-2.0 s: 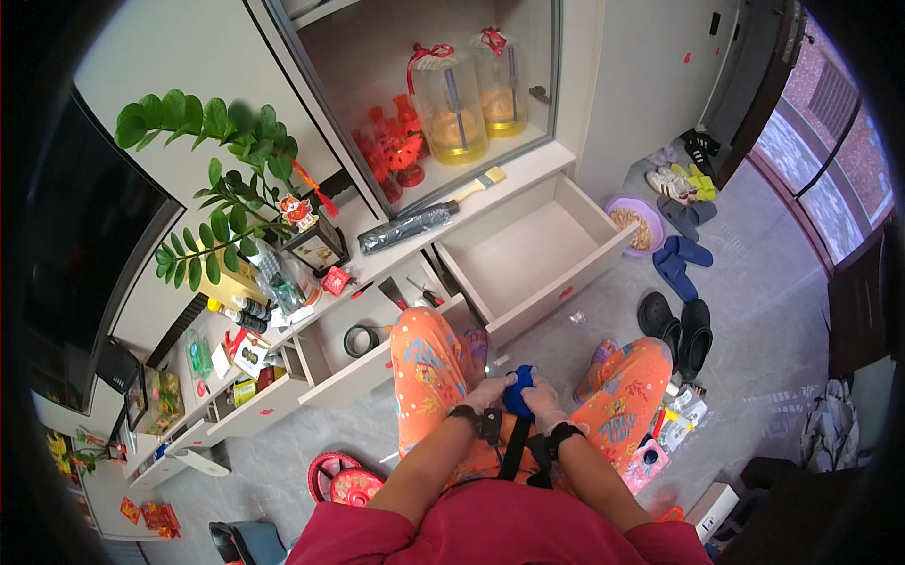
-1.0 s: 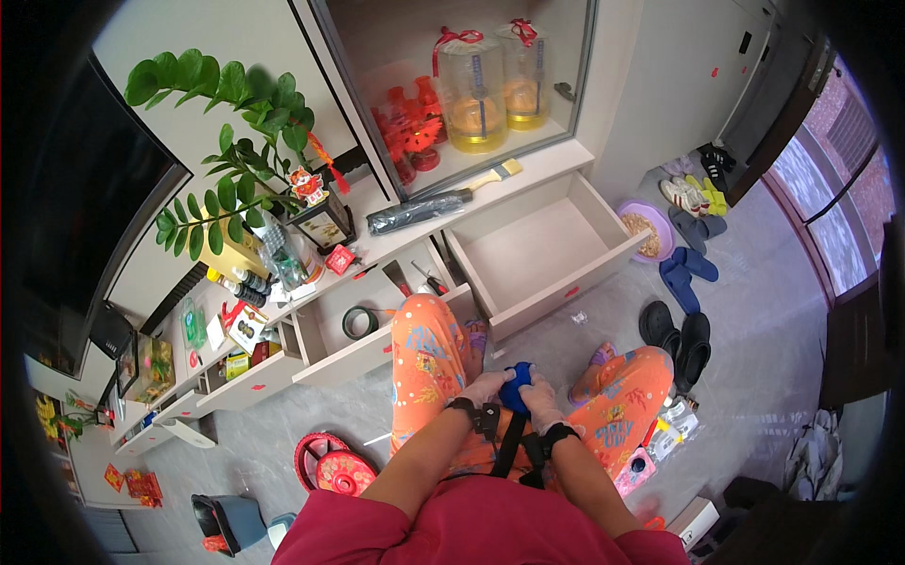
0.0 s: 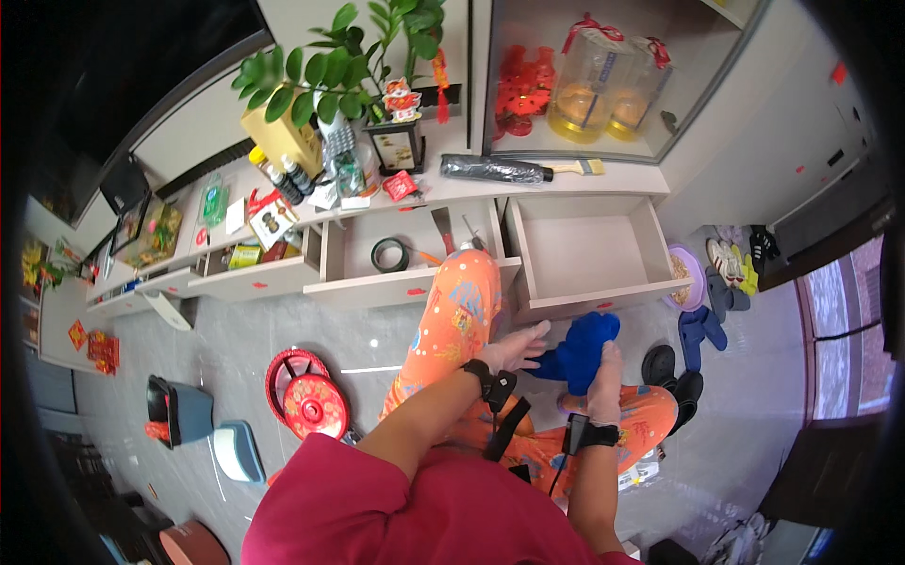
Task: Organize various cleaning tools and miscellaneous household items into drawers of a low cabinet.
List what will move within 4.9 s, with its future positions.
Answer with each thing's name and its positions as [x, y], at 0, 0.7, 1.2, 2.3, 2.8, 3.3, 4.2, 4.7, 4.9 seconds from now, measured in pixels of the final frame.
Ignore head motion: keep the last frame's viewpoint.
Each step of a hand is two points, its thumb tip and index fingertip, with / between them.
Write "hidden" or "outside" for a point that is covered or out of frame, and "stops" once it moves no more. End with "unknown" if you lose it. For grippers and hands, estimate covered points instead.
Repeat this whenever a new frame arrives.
blue cleaning cloth: [580, 352] [483, 213] [337, 285] [339, 295] [332, 292] stops
yellow spray squeegee: [630, 454] [630, 454] [630, 454] [630, 454] [630, 454] [630, 454] [633, 463] [675, 465] [660, 456]
small paint roller with red handle: hidden hidden hidden [627, 454] [627, 454] [627, 454] [623, 468] [663, 499] [650, 485]
left hand: [547, 324]/[541, 336] [505, 233]/[496, 174] [331, 297]/[336, 269] [329, 298]/[313, 260] [370, 273]/[371, 242] [476, 286]/[475, 255] [557, 305]/[565, 275] [647, 442]/[707, 416] [633, 435]/[663, 424]
right hand: [610, 342]/[602, 337] [634, 274]/[634, 253] [620, 323]/[617, 315] [679, 471]/[676, 464] [574, 508]/[574, 505] [592, 475]/[605, 478] [608, 475]/[605, 476] [638, 519]/[637, 505] [650, 510]/[638, 504]

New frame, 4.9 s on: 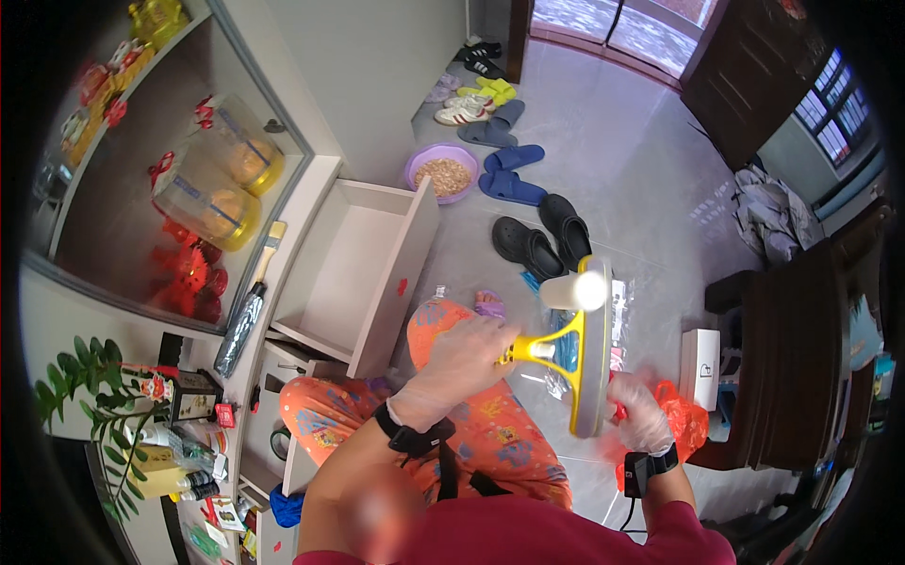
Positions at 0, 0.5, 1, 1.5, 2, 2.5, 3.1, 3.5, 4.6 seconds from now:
blue cleaning cloth: [287, 507] [287, 507] [287, 507] [287, 507] [287, 507] [287, 507] [278, 497] [249, 412] [352, 410]
yellow spray squeegee: [552, 350] [355, 332] [234, 452] [238, 499] [249, 522] outside outside [294, 510] [323, 443]
small paint roller with red handle: [601, 346] [641, 265] [524, 225] [381, 302] [363, 276] stops
left hand: [509, 367]/[516, 329] [386, 367]/[386, 355] [253, 444]/[269, 428] [264, 508]/[268, 491] [278, 529]/[282, 514] outside/[288, 558] [320, 561]/[312, 551] [333, 514]/[327, 508] [338, 446]/[325, 442]
right hand: [609, 388]/[596, 393] [619, 318]/[614, 312] [523, 285]/[513, 290] [367, 319]/[376, 329] [344, 328]/[354, 332] [266, 448]/[267, 442] [281, 484]/[273, 478] [248, 376]/[242, 361] [330, 401]/[333, 397]

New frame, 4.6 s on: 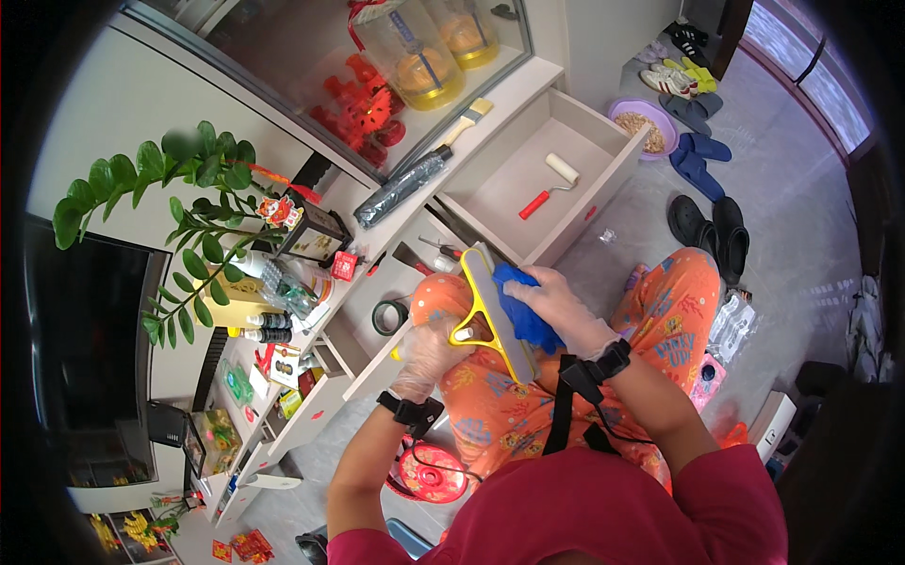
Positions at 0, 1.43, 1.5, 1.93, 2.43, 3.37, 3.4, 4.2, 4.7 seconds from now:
blue cleaning cloth: [526, 308] [543, 313] [547, 324] [559, 313] [552, 345] [543, 315] [547, 320] [558, 345] [581, 336]
yellow spray squeegee: [471, 331] [479, 342] [479, 343] [481, 342] [476, 344] [476, 342] [479, 342] [472, 326] [492, 315]
left hand: [474, 340]/[461, 331] [482, 343]/[468, 343] [483, 344]/[469, 343] [484, 348]/[471, 342] [482, 348]/[472, 341] [482, 346]/[473, 337] [482, 347]/[474, 338] [482, 336]/[479, 324] [502, 325]/[479, 320]
right hand: [513, 289]/[510, 287] [522, 301]/[522, 300] [525, 313]/[526, 315] [539, 297]/[537, 301] [530, 336]/[530, 339] [523, 304]/[522, 307] [526, 312]/[524, 317] [540, 345]/[543, 344] [570, 327]/[572, 321]

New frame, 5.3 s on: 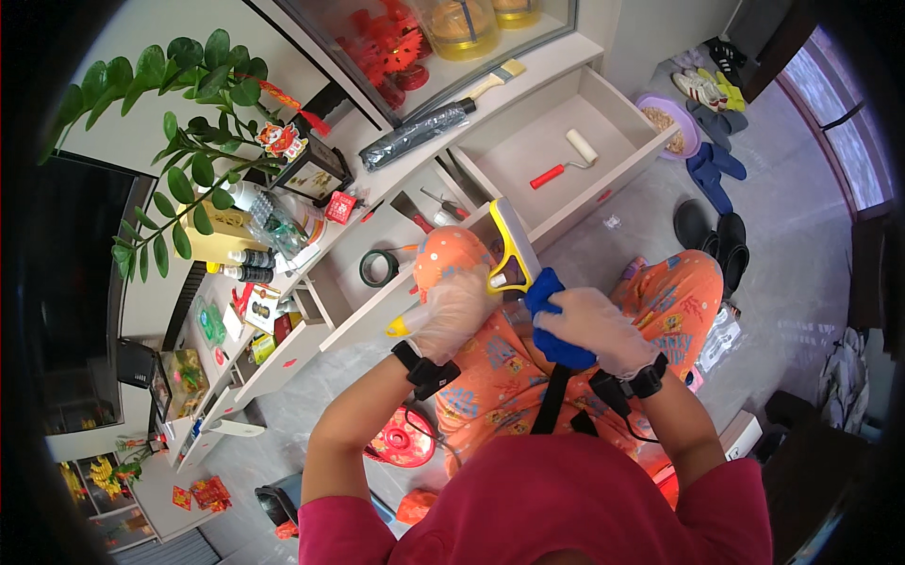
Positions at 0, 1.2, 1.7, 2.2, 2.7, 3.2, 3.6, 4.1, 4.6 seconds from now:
blue cleaning cloth: [557, 322] [573, 307] [589, 309] [569, 304] [584, 249] [573, 279] [573, 322] [635, 267] [588, 292]
yellow spray squeegee: [495, 281] [478, 265] [480, 289] [488, 314] [501, 334] [497, 322] [493, 323] [515, 286] [532, 265]
left hand: [498, 292]/[481, 285] [483, 272]/[469, 261] [492, 298]/[487, 285] [493, 320]/[492, 304] [495, 337]/[496, 324] [492, 322]/[486, 314] [493, 323]/[488, 311] [536, 274]/[526, 294] [560, 250]/[549, 278]
right hand: [542, 306]/[555, 309] [563, 318]/[577, 314] [582, 298]/[587, 294] [557, 281]/[554, 278] [574, 264]/[569, 250] [563, 247]/[550, 244] [557, 307]/[548, 301] [647, 244]/[635, 233] [601, 290]/[606, 287]

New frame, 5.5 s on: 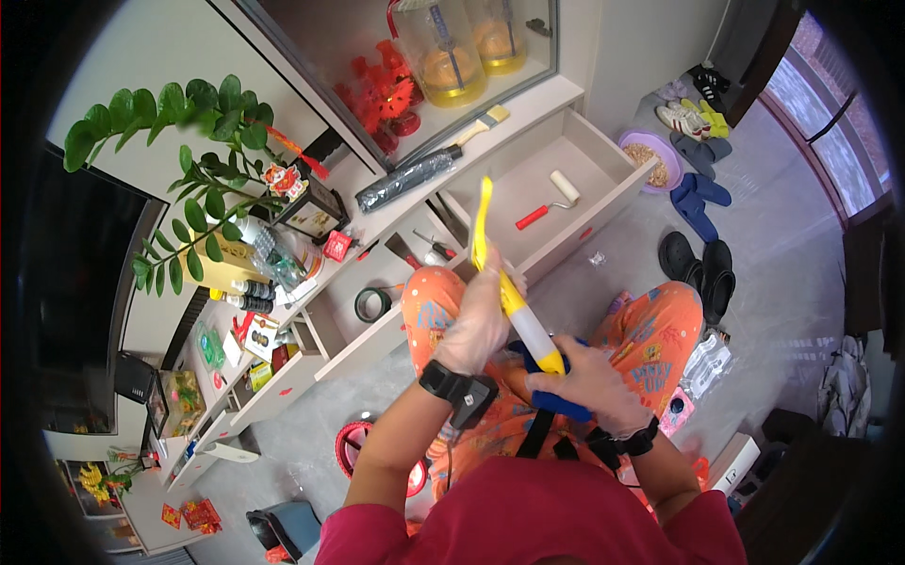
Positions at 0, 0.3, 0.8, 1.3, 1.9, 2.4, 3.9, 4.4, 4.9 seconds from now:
blue cleaning cloth: [557, 384] [558, 367] [633, 286] [625, 284] [555, 287] [538, 315] [575, 332] [679, 425] [633, 362]
yellow spray squeegee: [502, 285] [521, 261] [526, 196] [558, 176] stops
blue brush in plastic wrap: hidden hidden hidden hidden [687, 345] [687, 345] [731, 337] [752, 279] [702, 280]
gray brush in plastic wrap: hidden hidden hidden hidden [688, 342] [688, 342] [729, 368] [759, 348] [629, 262]
left hand: [494, 250]/[507, 263] [540, 270]/[543, 274] [534, 203]/[528, 212] [581, 216]/[568, 201] [549, 281]/[541, 265] [530, 288]/[516, 297] [585, 333]/[579, 311] [667, 465]/[710, 418] [656, 366]/[660, 333]
right hand: [535, 380]/[553, 350] [542, 347]/[550, 337] [636, 268]/[632, 270] [634, 264]/[632, 264] [692, 335]/[681, 328] [628, 400]/[635, 404] [713, 405]/[715, 390] [753, 416]/[749, 378] [694, 390]/[738, 348]

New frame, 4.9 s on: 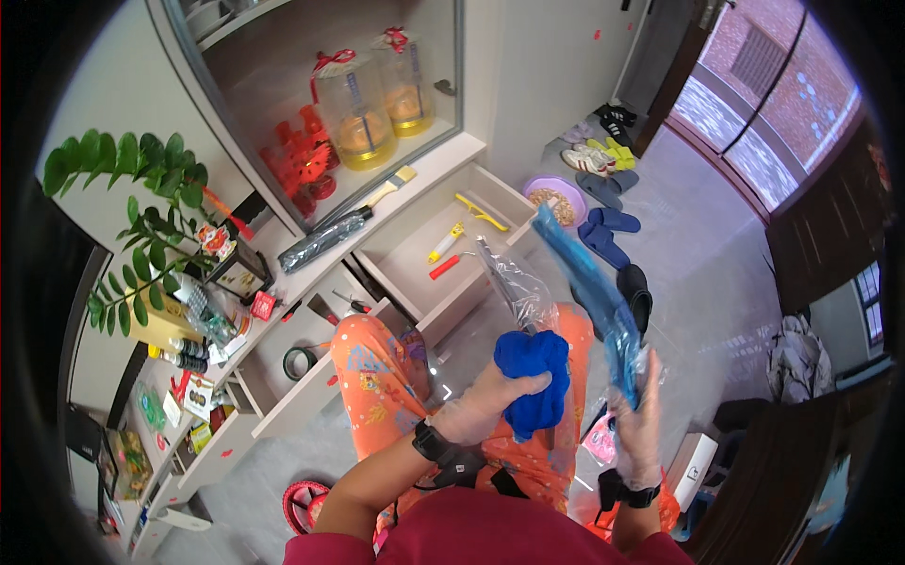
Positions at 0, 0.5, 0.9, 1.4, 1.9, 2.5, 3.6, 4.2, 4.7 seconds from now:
blue cleaning cloth: [533, 379] [506, 377] [376, 320] [353, 303] [366, 285] [362, 300] [341, 305] [371, 294] [302, 321]
blue brush in plastic wrap: [601, 299] [532, 329] [498, 261] [500, 225] [515, 238] [452, 246] stops
gray brush in plastic wrap: [518, 292] [485, 314] [477, 269] [479, 235] [503, 230] [437, 239] stops
left hand: [553, 377]/[558, 349] [499, 347]/[528, 349] [357, 297]/[378, 292] [333, 293]/[357, 283] [345, 272]/[381, 263] [338, 286]/[366, 278] [310, 266]/[320, 255] [368, 275]/[352, 249] [292, 288]/[272, 268]
right hand: [611, 398]/[647, 351] [539, 425]/[554, 373] [490, 309]/[493, 290] [487, 243]/[497, 230] [476, 238]/[478, 237] [476, 246]/[473, 242] [569, 477]/[571, 466] [633, 382]/[644, 369] [646, 367]/[652, 357]

